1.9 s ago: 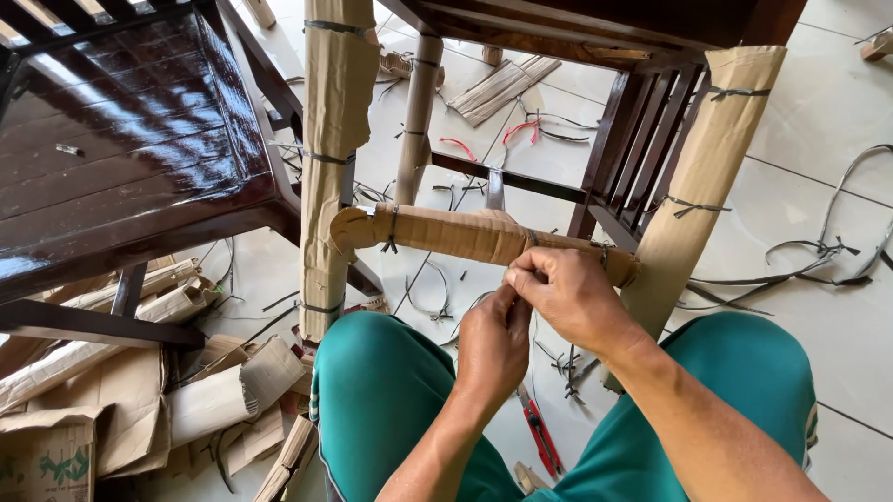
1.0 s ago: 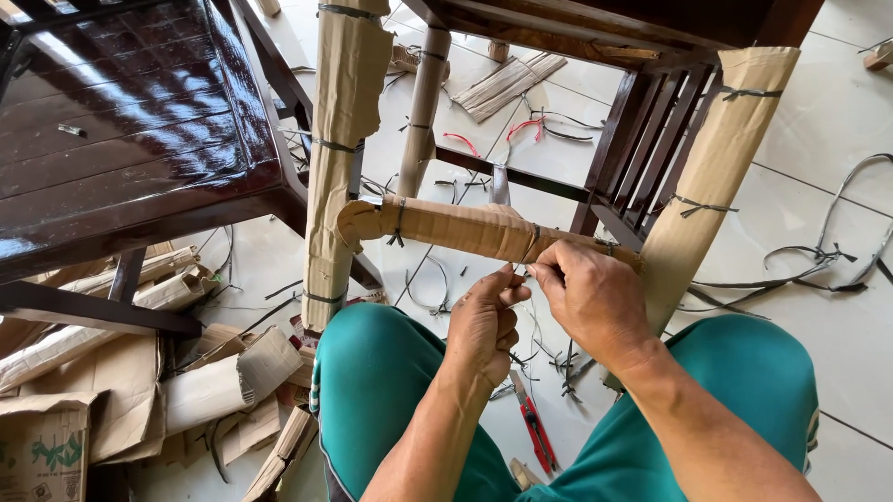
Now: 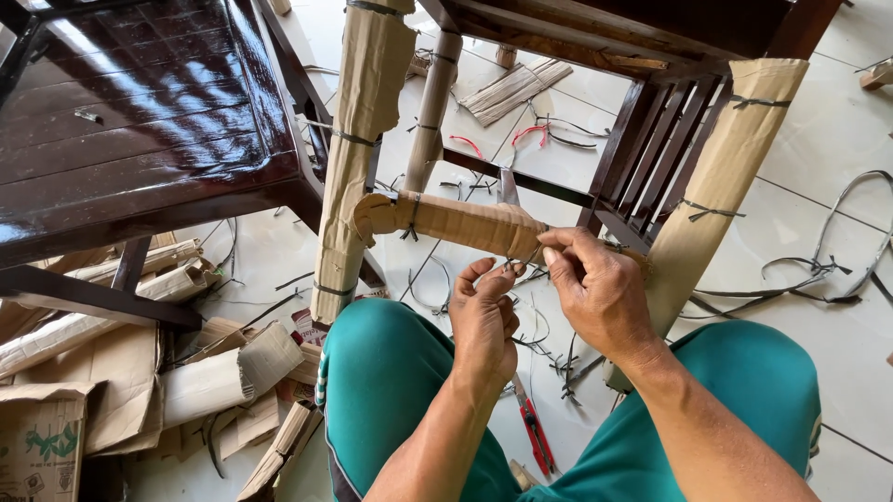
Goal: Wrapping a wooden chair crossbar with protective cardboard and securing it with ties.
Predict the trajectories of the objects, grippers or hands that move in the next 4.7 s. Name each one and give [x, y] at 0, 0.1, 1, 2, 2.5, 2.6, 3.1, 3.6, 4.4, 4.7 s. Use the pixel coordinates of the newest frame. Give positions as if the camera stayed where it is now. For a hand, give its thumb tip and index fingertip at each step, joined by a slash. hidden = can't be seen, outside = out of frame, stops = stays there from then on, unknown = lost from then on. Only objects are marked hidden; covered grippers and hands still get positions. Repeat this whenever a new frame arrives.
black plastic tie string: [525, 259] [523, 260] [538, 259] [534, 260] [531, 259] [535, 249] [539, 248] [540, 259] [553, 239] [554, 238]
left hand: [511, 272]/[487, 264] [515, 273]/[490, 261] [543, 273]/[541, 278] [536, 280]/[539, 287] [530, 274]/[539, 276] [529, 275]/[541, 278] [517, 293]/[526, 273] [520, 309]/[534, 286] [545, 257]/[547, 263] [560, 249]/[551, 260]
right hand: [550, 251]/[541, 246] [542, 247]/[523, 242] [553, 267]/[556, 274] [536, 262]/[526, 270] [525, 267]/[522, 254] [520, 267]/[518, 268] [560, 191]/[556, 207] [556, 182]/[551, 199] [562, 251]/[562, 272] [556, 267]/[555, 273]

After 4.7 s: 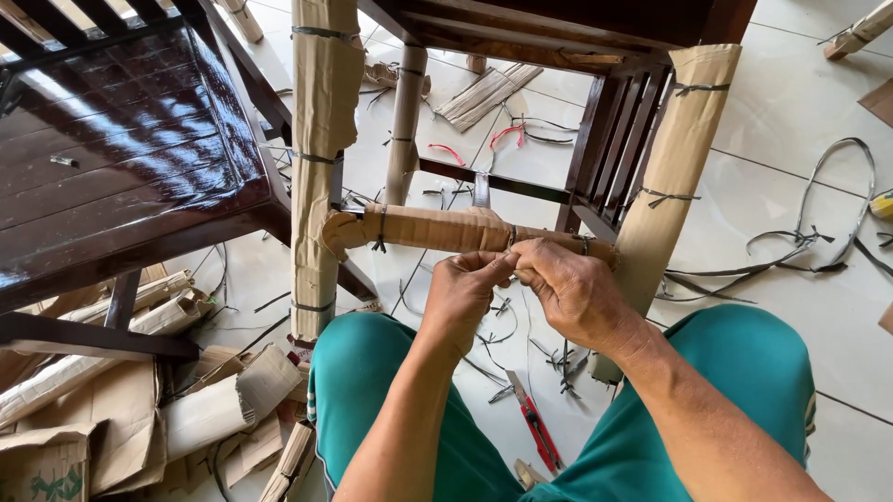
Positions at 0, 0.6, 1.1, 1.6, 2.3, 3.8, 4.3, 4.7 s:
red utility knife: [536, 424] [536, 424] [536, 424] [536, 424] [536, 424] [536, 424] [536, 424] [527, 403]
left hand: [519, 252]/[513, 263] [502, 258]/[507, 263] [498, 260]/[500, 257] [492, 256]/[489, 255] [507, 255]/[479, 242] [485, 274]/[500, 260] [489, 270]/[492, 254] [485, 269]/[488, 252]
right hand: [514, 269]/[514, 275] [527, 269]/[513, 233] [528, 269]/[512, 238] [522, 264]/[510, 241] [515, 246]/[518, 257] [527, 221]/[527, 221] [513, 352]/[520, 351] [526, 414]/[540, 402]

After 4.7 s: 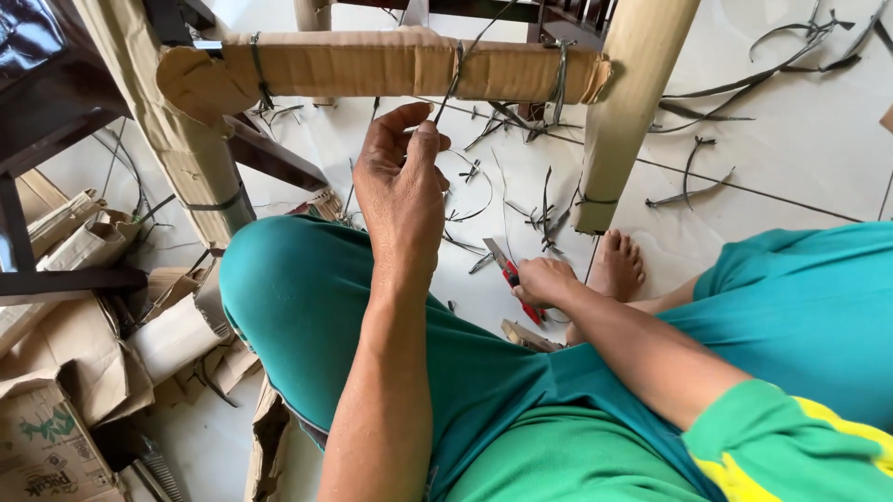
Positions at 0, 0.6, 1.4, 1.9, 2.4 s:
red utility knife: [515, 282] [509, 267] [534, 211] [479, 160] [468, 164]
left hand: [425, 129]/[428, 105] [435, 108]/[423, 76] [434, 110]/[444, 118] [436, 111]/[446, 126] [431, 120]/[444, 138]
right hand: [514, 293]/[529, 278] [515, 285]/[514, 271] [524, 246]/[529, 232] [486, 194]/[482, 174] [471, 203]/[473, 174]

